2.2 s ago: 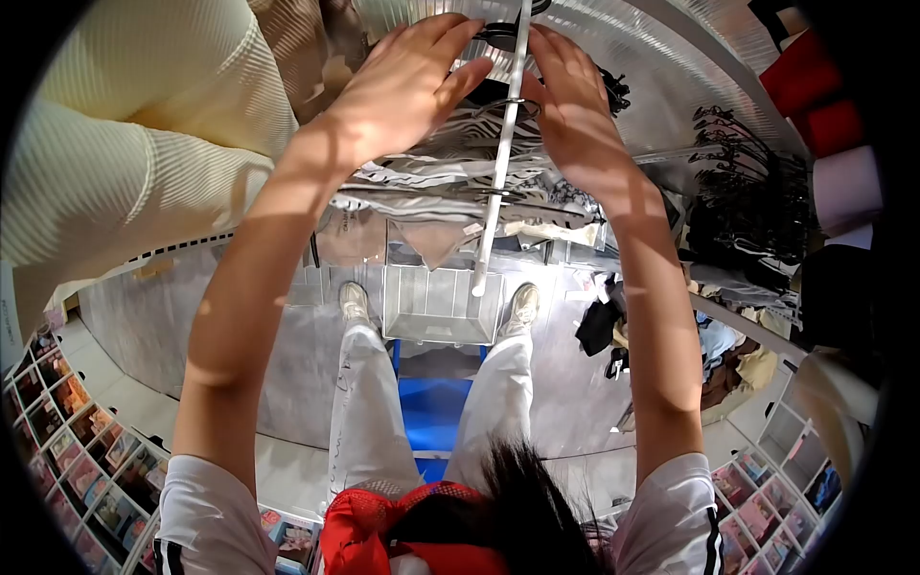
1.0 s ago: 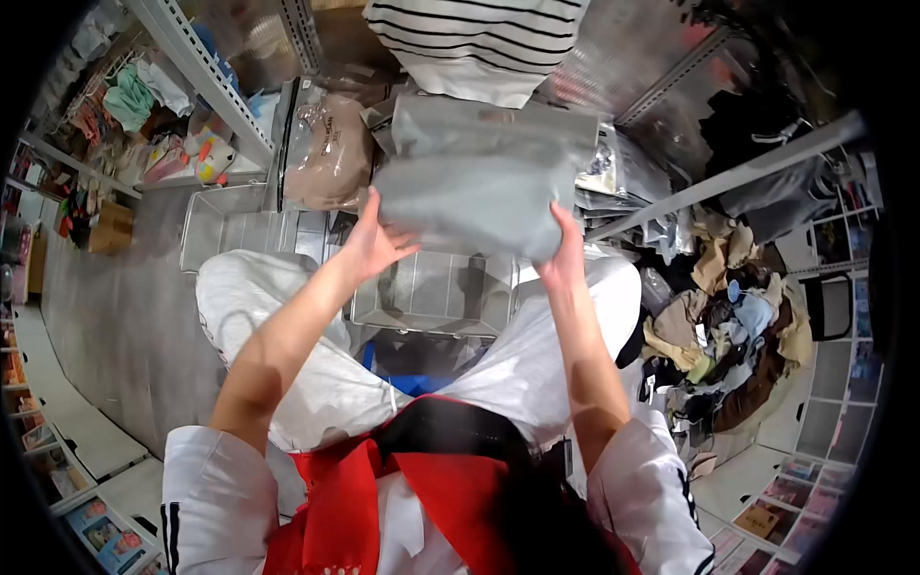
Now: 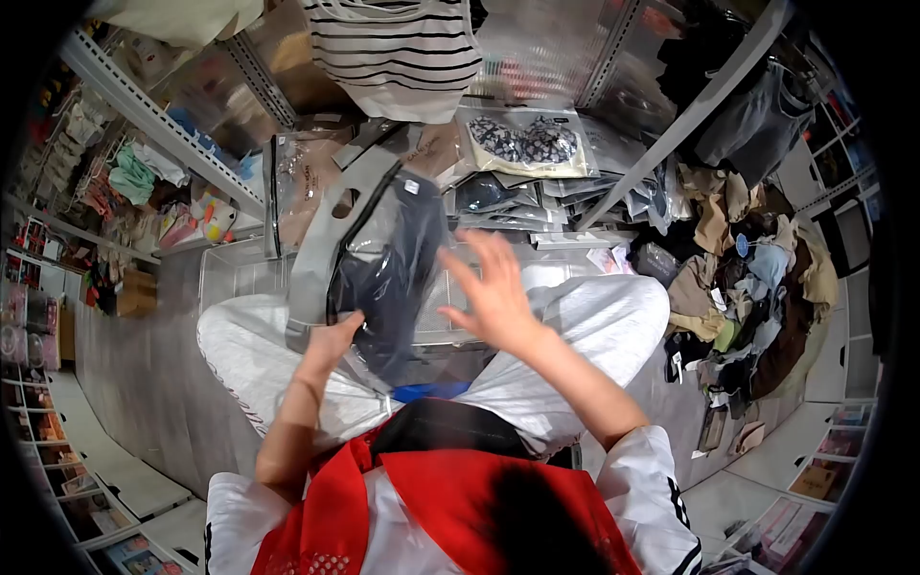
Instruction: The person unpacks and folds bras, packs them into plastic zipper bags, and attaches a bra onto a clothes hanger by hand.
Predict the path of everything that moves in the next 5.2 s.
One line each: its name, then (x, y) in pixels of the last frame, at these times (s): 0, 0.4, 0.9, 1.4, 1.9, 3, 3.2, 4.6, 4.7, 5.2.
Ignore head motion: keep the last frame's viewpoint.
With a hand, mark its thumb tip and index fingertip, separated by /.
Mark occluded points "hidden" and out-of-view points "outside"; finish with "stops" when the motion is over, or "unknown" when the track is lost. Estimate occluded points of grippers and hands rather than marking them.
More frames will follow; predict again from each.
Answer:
navy bra in zipper bag: (381, 273) (425, 312) (510, 254) (504, 241) (494, 233) (458, 216) (484, 231) (616, 191) (617, 184) (465, 275)
floral bra in clear bag: (525, 141) (525, 141) (525, 141) (525, 141) (525, 141) (525, 141) (525, 141) (497, 185) (499, 182) (410, 232)
beige bra in zipper bag: (431, 151) (431, 151) (406, 178) (367, 169) (413, 164) (406, 166) stops
left hand: (359, 311)/(356, 297) (363, 242)/(360, 217) (383, 174)/(384, 187) (349, 168)/(361, 162) (419, 178)/(433, 187) (302, 197)/(302, 213) (396, 177)/(388, 165) (463, 203)/(456, 199) (465, 195)/(463, 190) (418, 254)/(435, 261)
right hand: (449, 311)/(445, 251) (449, 300)/(452, 277) (518, 250)/(530, 246) (518, 246)/(528, 245) (515, 242)/(519, 236) (470, 218)/(477, 214) (508, 233)/(516, 230) (637, 187)/(634, 186) (642, 180)/(635, 179) (489, 283)/(497, 286)

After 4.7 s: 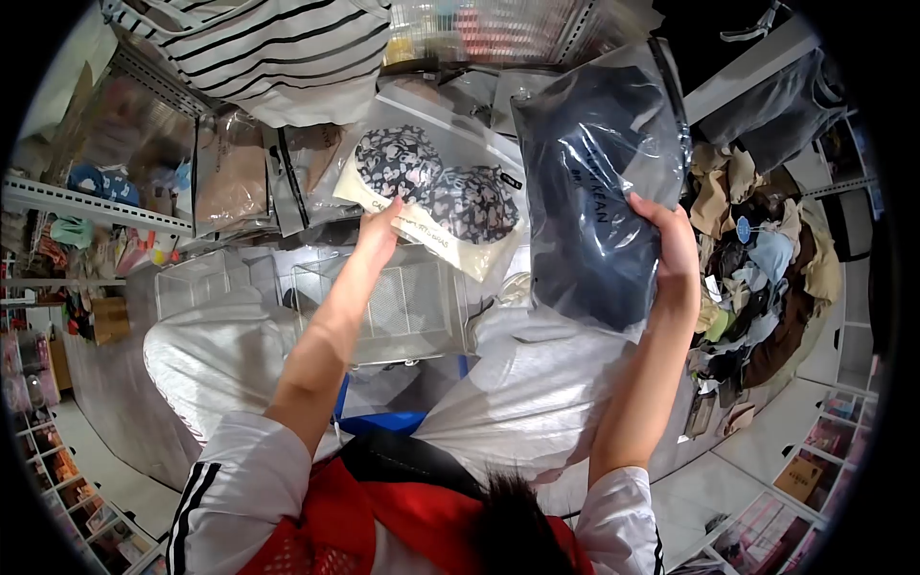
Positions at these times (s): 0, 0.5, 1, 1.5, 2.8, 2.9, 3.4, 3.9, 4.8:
navy bra in zipper bag: (597, 194) (413, 285) (408, 301) (408, 301) (408, 301) (408, 301) (402, 306) (556, 150) (617, 176)
floral bra in clear bag: (436, 184) (341, 249) hidden hidden hidden hidden hidden (414, 314) (414, 314)
beige bra in zipper bag: (230, 172) (230, 172) (230, 172) (242, 177) (214, 164) (232, 166) (231, 164) (249, 170) (249, 170)
beige bra in zipper bag: hidden (411, 111) (411, 111) (413, 83) hidden hidden hidden hidden hidden
empty gray zipper bags: hidden (562, 113) (562, 113) (562, 113) (562, 113) (562, 113) (562, 113) (461, 121) (430, 152)
left hand: (399, 198)/(398, 190) (357, 265)/(378, 270) (344, 228)/(326, 225) (264, 176)/(268, 177) (193, 216)/(194, 213) (212, 211)/(216, 210) (214, 213)/(229, 213) (441, 152)/(420, 144) (472, 197)/(488, 200)
right hand: (635, 197)/(625, 191) (436, 303)/(449, 300) (433, 134)/(451, 124) (448, 34)/(434, 41) (361, 175)/(350, 196) (373, 208)/(371, 221) (429, 302)/(452, 284) (599, 105)/(594, 107) (648, 142)/(653, 136)

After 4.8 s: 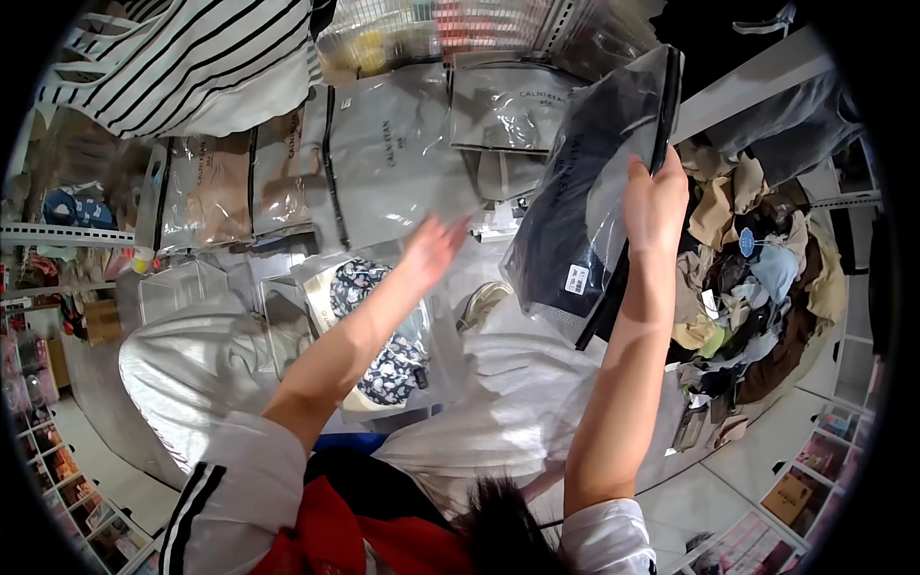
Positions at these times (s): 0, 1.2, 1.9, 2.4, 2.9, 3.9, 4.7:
navy bra in zipper bag: (592, 201) (593, 158) (597, 189) (588, 198) (395, 137) (401, 127) (401, 127)
floral bra in clear bag: (377, 333) (377, 333) (377, 333) (377, 333) (377, 333) (370, 335) (545, 77)
empty gray zipper bags: (395, 158) (446, 100) (445, 79) (392, 113) (292, 322) (284, 319) (284, 319)
left hand: (434, 212)/(455, 214) (520, 155)/(549, 126) (392, 158)/(416, 122) (310, 225)/(334, 203) (259, 382)/(267, 359) (348, 358)/(364, 360) (493, 78)/(493, 76)
right hand: (637, 158)/(644, 148) (627, 140)/(630, 132) (633, 155)/(633, 147) (626, 166)/(628, 151) (448, 96)/(464, 58) (441, 357)/(449, 347) (600, 154)/(663, 128)

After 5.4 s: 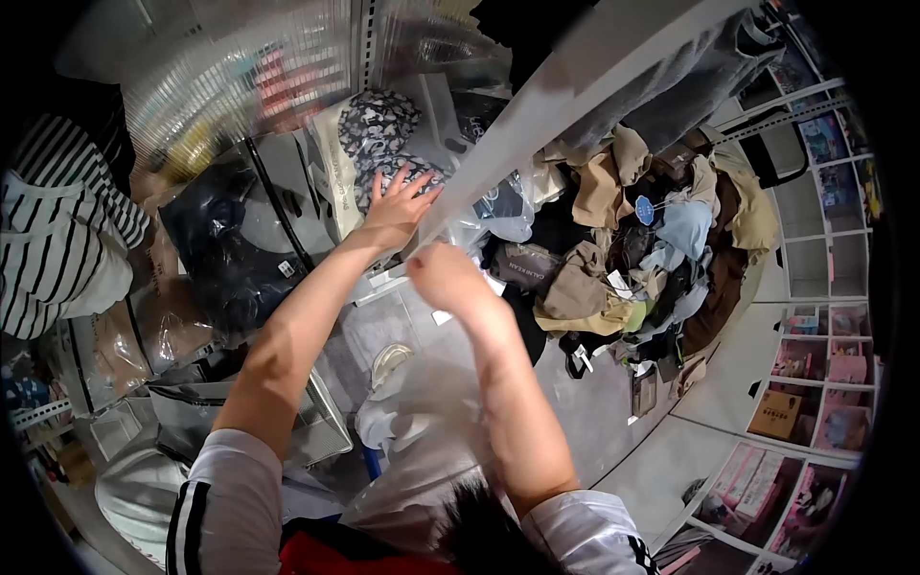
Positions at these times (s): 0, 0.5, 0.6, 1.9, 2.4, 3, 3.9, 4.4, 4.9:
floral bra in clear bag: (385, 151) (356, 145) (362, 143) (392, 148) stops
empty gray zipper bags: (194, 417) (194, 417) (194, 417) (194, 417) (194, 417) (237, 427) (203, 553) (189, 564) (172, 567)
black garment in CalniKean bag: (496, 198) (513, 175) (542, 187) (242, 278) (232, 243) (248, 232) stops
white wire basket: (309, 417) (309, 417) (309, 417) (309, 417) (280, 413) (263, 413) (191, 475) (103, 460) (121, 451)
left hand: (421, 208)/(435, 189) (395, 217)/(403, 199) (403, 202)/(407, 184) (148, 259)/(171, 252) (191, 315)/(169, 291) (209, 411)/(196, 381) (247, 563)/(249, 563) (200, 561)/(205, 560) (172, 559)/(174, 556)
right hand: (412, 270)/(419, 266) (522, 189)/(515, 189) (586, 187)/(583, 187) (267, 390)/(271, 372) (313, 405)/(331, 377) (325, 393)/(327, 389) (229, 460)/(234, 461) (121, 454)/(123, 451) (140, 443)/(144, 430)

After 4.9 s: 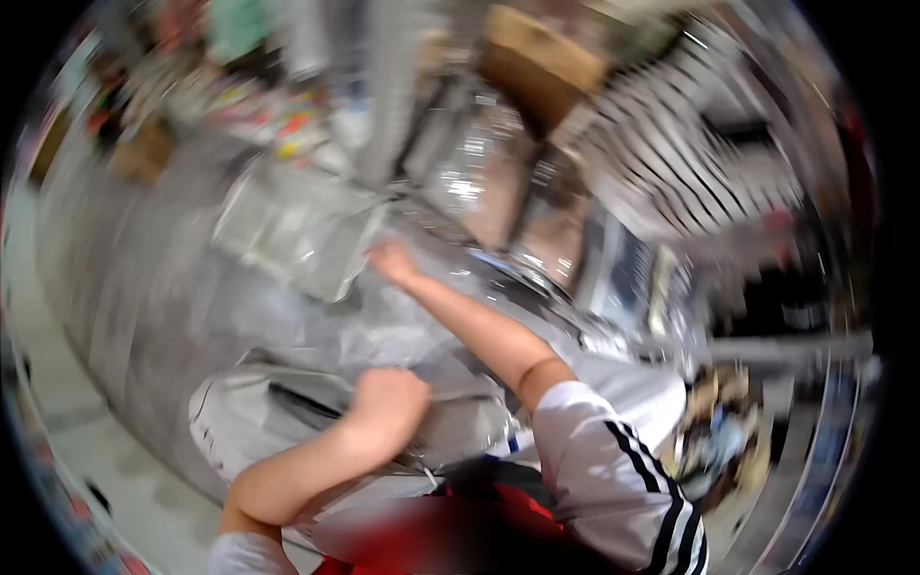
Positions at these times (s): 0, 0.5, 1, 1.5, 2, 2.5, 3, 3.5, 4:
empty gray zipper bags: (309, 402) (700, 359) (718, 422) (676, 421) (666, 405) (683, 432) (629, 408) (644, 434) (635, 406)
tan seamless bra: (702, 395) (702, 395) (702, 395) (702, 395) (702, 395) (702, 395) (702, 395) (706, 387) (707, 448)
left hand: (400, 405)/(403, 403) (709, 355)/(693, 310) (713, 375)/(704, 361) (675, 427)/(673, 424) (681, 389)/(678, 385) (712, 416)/(706, 406) (667, 416)/(667, 408) (680, 434)/(684, 427) (693, 453)/(710, 439)
right hand: (366, 254)/(374, 250) (660, 485)/(688, 430) (728, 490)/(729, 488) (710, 457)/(709, 454) (691, 450)/(688, 450) (686, 487)/(680, 486) (646, 470)/(641, 474) (700, 387)/(702, 391) (704, 451)/(698, 448)

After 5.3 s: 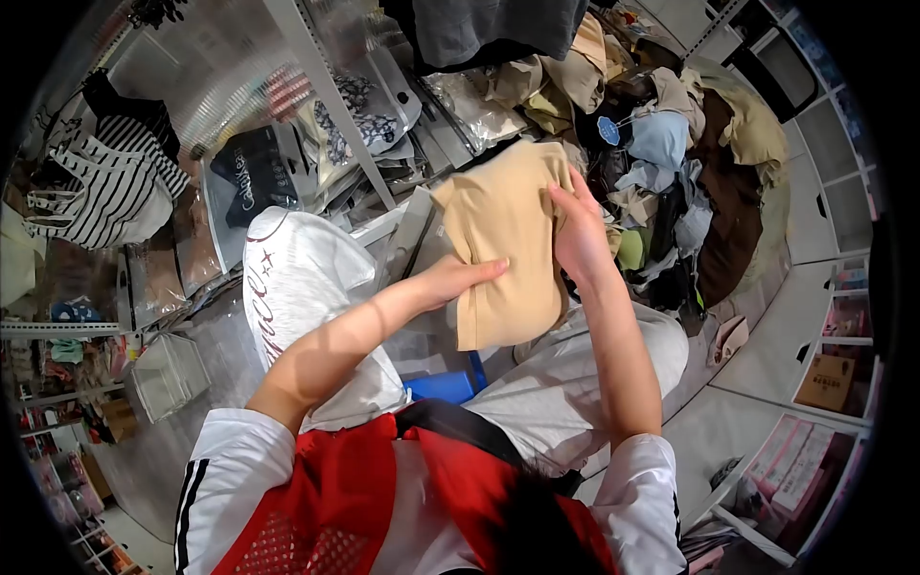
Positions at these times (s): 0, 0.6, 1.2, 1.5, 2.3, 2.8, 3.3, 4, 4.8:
empty gray zipper bags: (417, 237) (417, 237) (417, 237) (417, 237) (451, 258) (463, 172) (463, 206) (481, 214) (519, 191)
tan seamless bra: (506, 244) (488, 214) (486, 226) (520, 231) (620, 205) (559, 246) (520, 242) (518, 273) (543, 275)
left hand: (504, 256)/(512, 245) (457, 212)/(476, 187) (455, 211)/(440, 173) (474, 237)/(466, 199) (432, 248)/(430, 252) (432, 178)/(431, 172) (486, 173)/(492, 193) (503, 174)/(513, 197) (518, 241)/(518, 234)
right hand: (553, 181)/(552, 157) (558, 188)/(516, 206) (540, 230)/(513, 200) (539, 215)/(544, 190) (631, 220)/(629, 216) (593, 244)/(579, 205) (510, 255)/(492, 226) (522, 256)/(509, 235) (530, 252)/(533, 245)

